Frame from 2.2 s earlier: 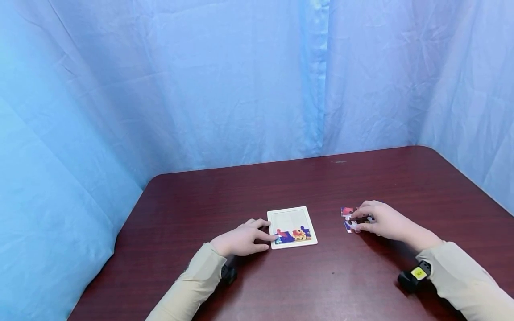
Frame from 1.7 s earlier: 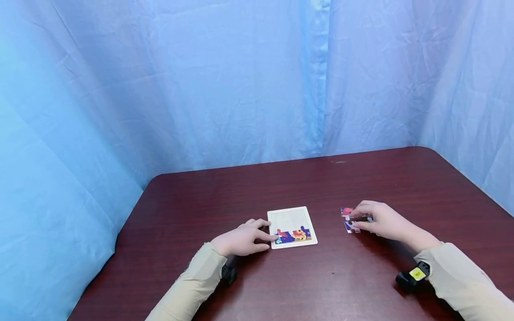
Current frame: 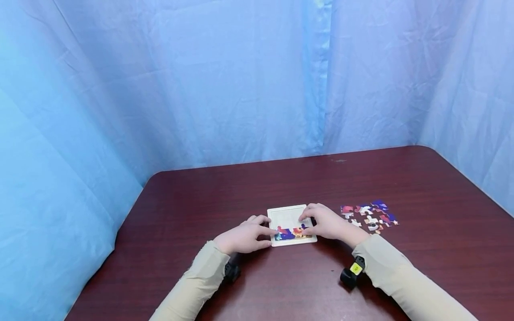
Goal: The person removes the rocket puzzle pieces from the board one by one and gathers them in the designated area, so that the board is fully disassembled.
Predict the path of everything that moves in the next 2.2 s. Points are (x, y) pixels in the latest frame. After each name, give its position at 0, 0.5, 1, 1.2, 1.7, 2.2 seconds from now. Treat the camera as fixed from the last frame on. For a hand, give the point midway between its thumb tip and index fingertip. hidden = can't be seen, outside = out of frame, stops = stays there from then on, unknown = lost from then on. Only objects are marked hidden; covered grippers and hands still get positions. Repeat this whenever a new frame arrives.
left hand: (279, 237) (293, 244) stops

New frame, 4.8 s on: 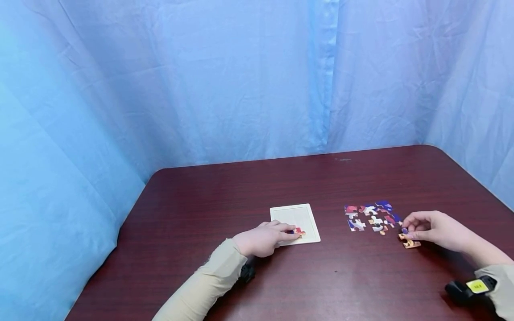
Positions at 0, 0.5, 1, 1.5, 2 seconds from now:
right hand: (406, 232) (403, 230) (403, 231) (403, 230) (387, 222)

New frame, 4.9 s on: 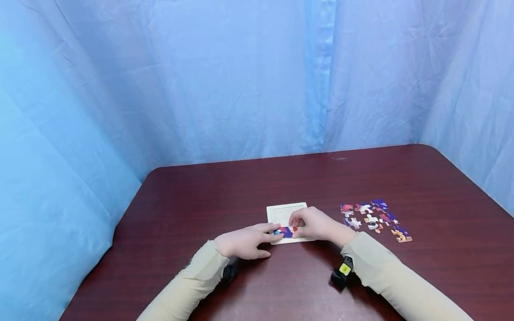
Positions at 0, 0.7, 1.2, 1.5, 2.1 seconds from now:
dark blue and red puzzle piece: (290, 232) (291, 231) (291, 232) (294, 231) (303, 230)
right hand: (296, 231) (296, 230) (295, 229) (298, 227) (307, 227)

